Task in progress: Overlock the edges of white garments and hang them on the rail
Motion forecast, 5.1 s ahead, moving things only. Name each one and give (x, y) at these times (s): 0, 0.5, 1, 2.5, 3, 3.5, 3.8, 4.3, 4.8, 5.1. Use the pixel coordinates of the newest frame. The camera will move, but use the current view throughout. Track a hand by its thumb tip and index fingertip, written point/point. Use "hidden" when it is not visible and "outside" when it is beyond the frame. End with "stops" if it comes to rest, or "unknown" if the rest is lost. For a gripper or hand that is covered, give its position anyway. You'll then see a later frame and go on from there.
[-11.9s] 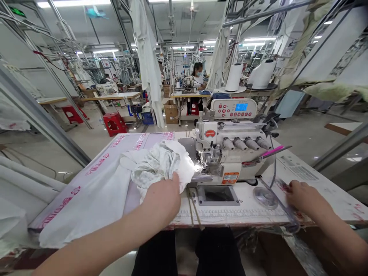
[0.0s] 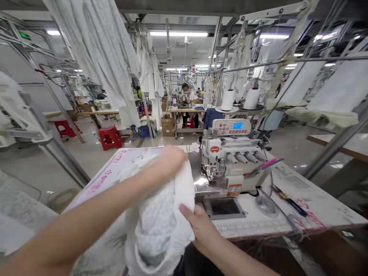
white garment with elastic waistband: (155, 215) (172, 205) (175, 193) (166, 237) (167, 228) (168, 219) (170, 210) (167, 204) (168, 233) (164, 226)
left hand: (181, 163)/(182, 167) (203, 164)/(205, 164) unknown
right hand: (184, 215)/(176, 220) (212, 202)/(205, 208) (216, 199)/(212, 205) outside outside (219, 268)/outside (216, 233)/(225, 253) (213, 202)/(218, 213) outside outside

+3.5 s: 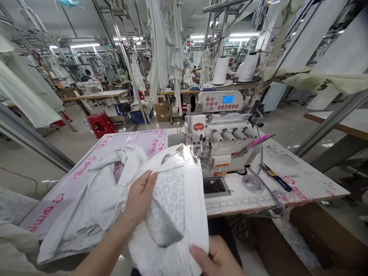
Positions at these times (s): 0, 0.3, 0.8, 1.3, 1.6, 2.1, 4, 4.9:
white garment with elastic waistband: (141, 203) (143, 194) (140, 188) (141, 216) (136, 210) (135, 210) (140, 207) (145, 196)
left hand: (156, 175)/(153, 187) (159, 153)/(156, 164) (186, 204)/(188, 207) outside (175, 211)/(168, 193) (145, 194)/(148, 199) (157, 179)/(157, 187) (183, 213)/(186, 211)
right hand: (191, 246)/(197, 269) (191, 214)/(201, 231) (192, 183)/(197, 194) outside outside unknown

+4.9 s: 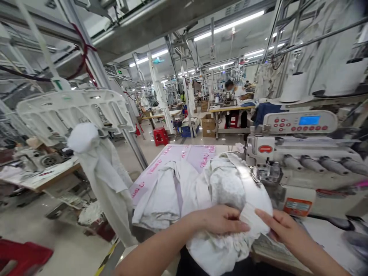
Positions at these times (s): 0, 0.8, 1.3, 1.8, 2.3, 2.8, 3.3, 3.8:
white garment with elastic waistband: (207, 199) (199, 218) (205, 210) (207, 206) (209, 196) (207, 190) (208, 211) (205, 206)
right hand: (257, 212)/(268, 231) outside outside outside (259, 228)/(270, 250) (260, 204)/(264, 217) outside outside

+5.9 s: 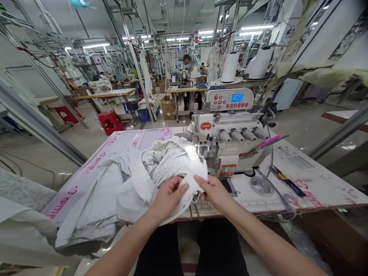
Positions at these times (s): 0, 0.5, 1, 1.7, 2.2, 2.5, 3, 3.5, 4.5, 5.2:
white garment with elastic waistband: (144, 184) (148, 197) (144, 201) (142, 185) (148, 206) (147, 201) (147, 190) (146, 180) (138, 177) (128, 185)
left hand: (187, 184)/(189, 187) (184, 218)/(187, 221) (153, 175)/(156, 178) (185, 185)/(187, 182) outside (177, 203)/(172, 193) (161, 167)/(159, 175) (194, 194)/(192, 195) (179, 167)/(188, 163) (179, 187)/(179, 169)
right hand: (194, 176)/(197, 187) (192, 255)/outside (189, 261)/outside (194, 188)/(203, 204) outside outside (196, 219)/(205, 239) (196, 181)/(201, 194) (212, 179)/(208, 185) unknown

